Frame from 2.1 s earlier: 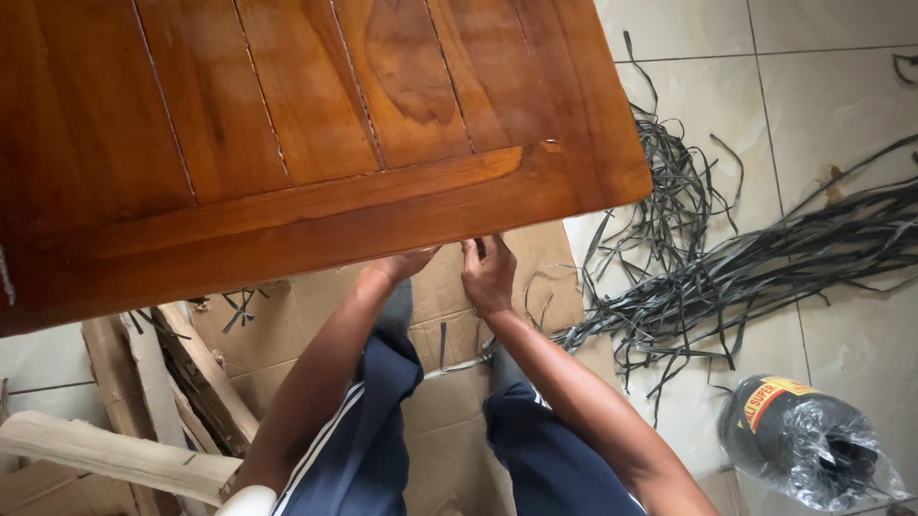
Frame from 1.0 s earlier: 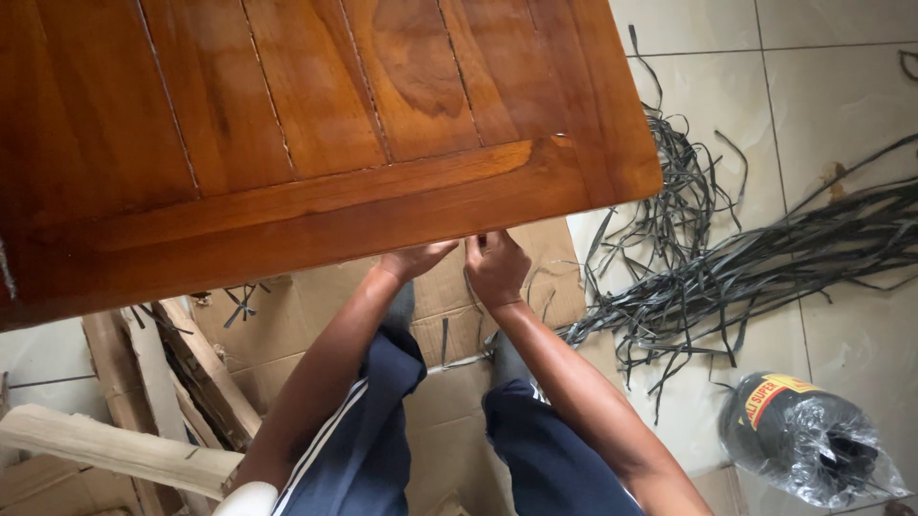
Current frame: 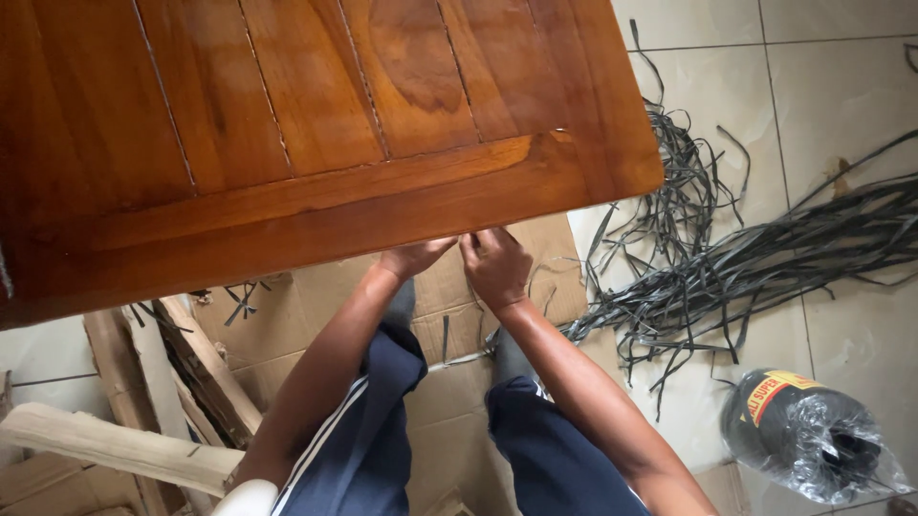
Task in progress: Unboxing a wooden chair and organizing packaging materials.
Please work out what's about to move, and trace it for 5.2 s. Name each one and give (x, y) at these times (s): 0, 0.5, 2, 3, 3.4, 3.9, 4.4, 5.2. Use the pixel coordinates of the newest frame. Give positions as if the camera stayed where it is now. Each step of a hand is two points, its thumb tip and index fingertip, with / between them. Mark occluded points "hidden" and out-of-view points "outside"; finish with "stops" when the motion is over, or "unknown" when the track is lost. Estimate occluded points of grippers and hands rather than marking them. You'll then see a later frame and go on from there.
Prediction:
short black plastic string: hidden hidden (464, 236) (466, 235) (466, 236) (463, 227) (461, 217) (461, 217)
short black plastic string: hidden hidden hidden hidden hidden hidden (573, 254) (490, 267)
left hand: (462, 230)/(458, 213) (459, 233)/(461, 222) (453, 232)/(451, 210) (456, 228)/(458, 214) (469, 224)/(461, 205) (468, 215)/(455, 193) (515, 265)/(514, 248) (487, 252)/(489, 252)
right hand: (466, 231)/(470, 228) (465, 231)/(472, 225) (466, 231)/(468, 228) (471, 237)/(477, 234) (468, 245)/(473, 240) (512, 254)/(513, 250) (586, 250)/(596, 242) (494, 282)/(488, 270)

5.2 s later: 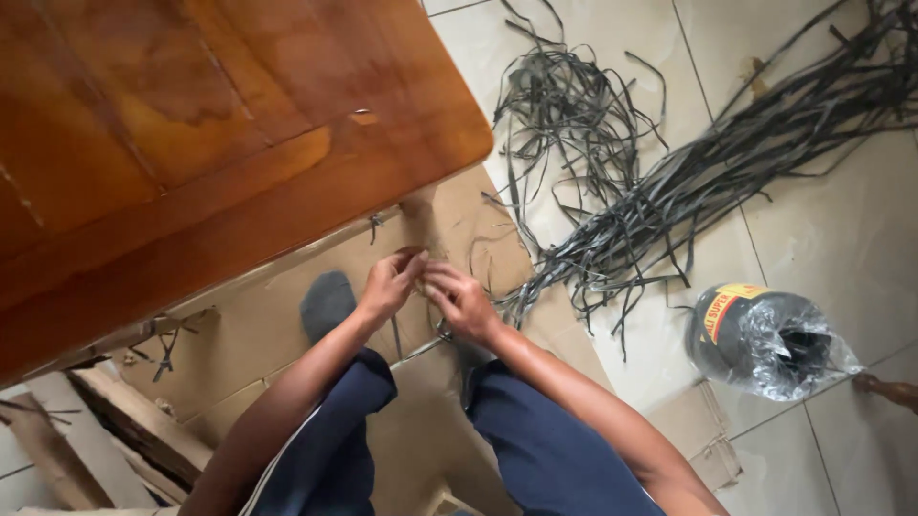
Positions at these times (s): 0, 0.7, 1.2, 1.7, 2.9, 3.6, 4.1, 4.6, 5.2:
short black plastic string: (426, 272) (454, 296) (432, 313) (428, 302) (388, 280) (353, 253) (351, 256) (345, 261) (334, 261)
left hand: (423, 257)/(428, 255) (429, 323)/(429, 321) (421, 315)/(428, 304) (425, 300)/(426, 286) (320, 255)/(311, 243) (333, 228)/(319, 203) (332, 230)/(318, 204) (337, 240)/(325, 217) (328, 242)/(313, 212)
right hand: (428, 289)/(420, 278) (479, 237)/(468, 236) (529, 212)/(534, 206) (510, 234)/(507, 219) (412, 306)/(410, 303) (357, 255)/(352, 247) (356, 263)/(352, 259) (348, 274)/(346, 272) (316, 268)/(313, 261)

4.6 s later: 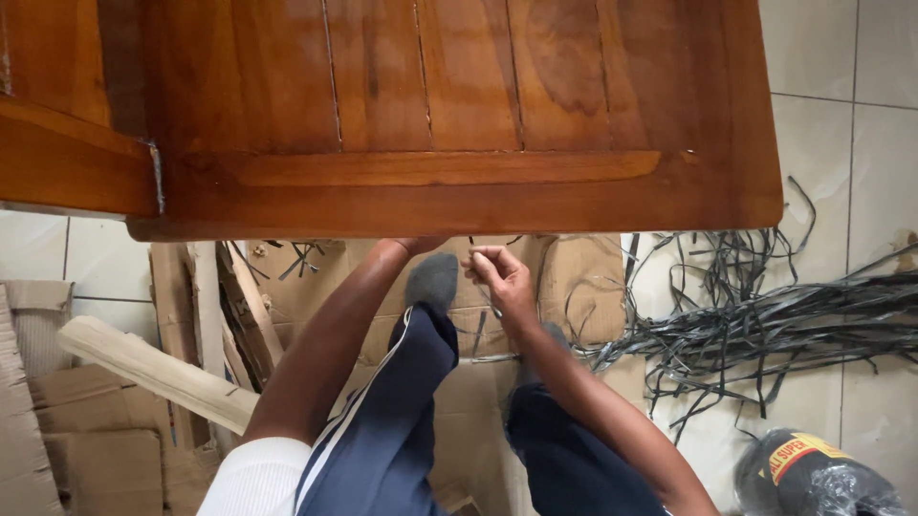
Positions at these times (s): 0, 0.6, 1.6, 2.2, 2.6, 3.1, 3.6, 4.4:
left hand: (468, 220)/(465, 194) (466, 219)/(463, 186) (479, 225)/(471, 187) (468, 221)/(467, 198) (475, 226)/(474, 199) (454, 205)/(452, 187) (451, 205)/(448, 179) (460, 212)/(458, 179)
right hand: (479, 256)/(475, 253) (472, 241)/(473, 233) (484, 227)/(493, 227) (483, 234)/(480, 239) (490, 229)/(488, 233) (484, 242)/(482, 243) (483, 252)/(480, 252) (474, 223)/(474, 229)

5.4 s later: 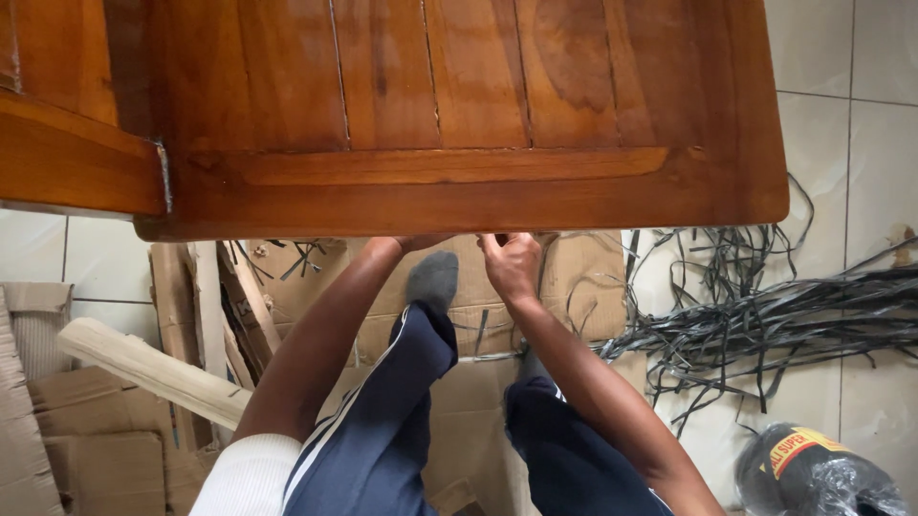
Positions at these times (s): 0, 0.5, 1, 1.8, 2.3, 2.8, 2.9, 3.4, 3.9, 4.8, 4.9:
short black plastic string: hidden hidden hidden (468, 241) (472, 241) (475, 241) (476, 241) (465, 217) stops
short black plastic string: hidden hidden hidden hidden hidden hidden hidden hidden (616, 269) (586, 275) (567, 260)
left hand: (473, 227)/(463, 181) (466, 220)/(459, 181) (464, 215)/(460, 185) (457, 218)/(455, 187) (451, 212)/(452, 189) (457, 209)/(459, 188) (461, 210)/(461, 188) (466, 211)/(466, 179) (539, 277)/(540, 269) (542, 298)/(542, 288) (542, 291)/(541, 280)
right hand: (481, 222)/(484, 229) (475, 226)/(482, 222) (475, 235)/(470, 239) (474, 230)/(470, 233) (473, 248)/(470, 248) (472, 257)/(470, 257) (472, 262)/(471, 260) (515, 273)/(513, 270) (630, 261)/(635, 260) (609, 276)/(597, 269) (581, 284)/(569, 278)

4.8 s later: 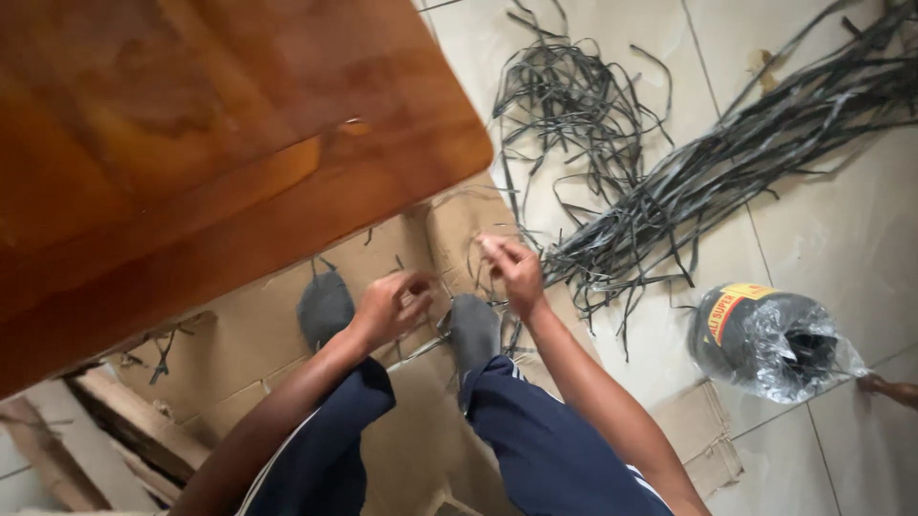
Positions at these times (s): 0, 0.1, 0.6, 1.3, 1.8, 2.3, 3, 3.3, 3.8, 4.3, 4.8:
short black plastic string: (472, 252) (444, 248) (406, 282) (423, 283) (427, 284) (456, 261) (353, 306) (296, 311) (326, 308) (316, 326) (324, 331)
left hand: (431, 297)/(429, 287) (430, 289)/(428, 277) (406, 276)/(410, 278) (424, 300)/(425, 296) (404, 302)/(404, 293) (293, 332)/(292, 323) (242, 288)/(216, 247) (259, 268)/(233, 236) (255, 270)/(240, 241) (244, 249)/(236, 235) (260, 245)/(250, 230)
right hand: (493, 244)/(482, 241) (465, 266)/(454, 263) (439, 288)/(434, 285) (430, 271)/(426, 272) (440, 267)/(439, 273) (451, 274)/(450, 274) (353, 296)/(352, 296) (305, 314)/(305, 312) (299, 266)/(289, 257) (288, 275)/(280, 267) (283, 281)/(273, 271)

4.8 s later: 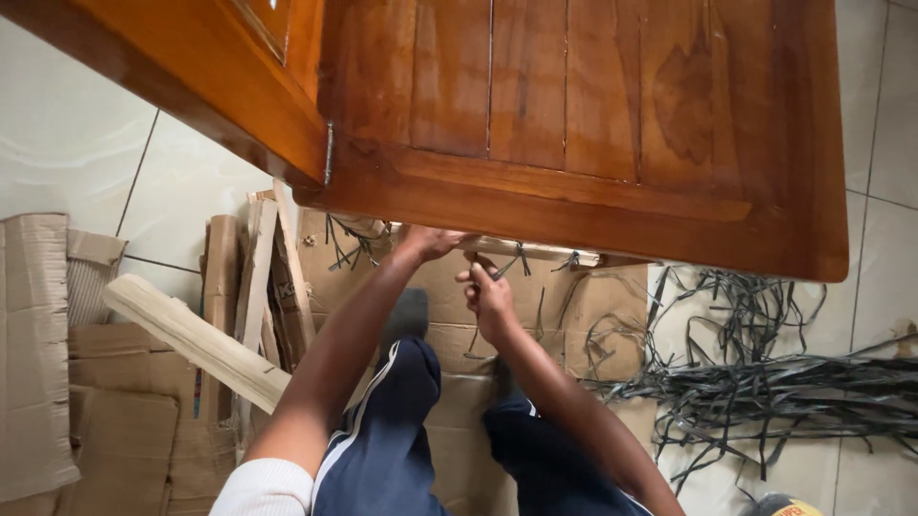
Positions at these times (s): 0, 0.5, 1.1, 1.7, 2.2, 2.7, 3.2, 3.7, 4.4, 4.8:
short black plastic string: (476, 322) (484, 238) (510, 275) (462, 267) (485, 267) (481, 270) (486, 272) (482, 270) (475, 268) (484, 275)
left hand: (483, 230)/(473, 213) (478, 230)/(474, 213) (472, 229)/(474, 213) (465, 246)/(466, 233) (483, 265)/(477, 241) (479, 261)/(472, 243) (478, 260)/(473, 241) (477, 258)/(474, 242) (471, 252)/(466, 241) (460, 250)/(458, 243)
right hand: (474, 265)/(468, 252) (500, 225)/(494, 241) (506, 234)/(507, 240) (469, 272)/(471, 263) (490, 266)/(494, 263) (481, 285)/(483, 281) (492, 270)/(499, 269) (486, 272)/(485, 269) (490, 276)/(491, 280) (490, 283)/(491, 288)

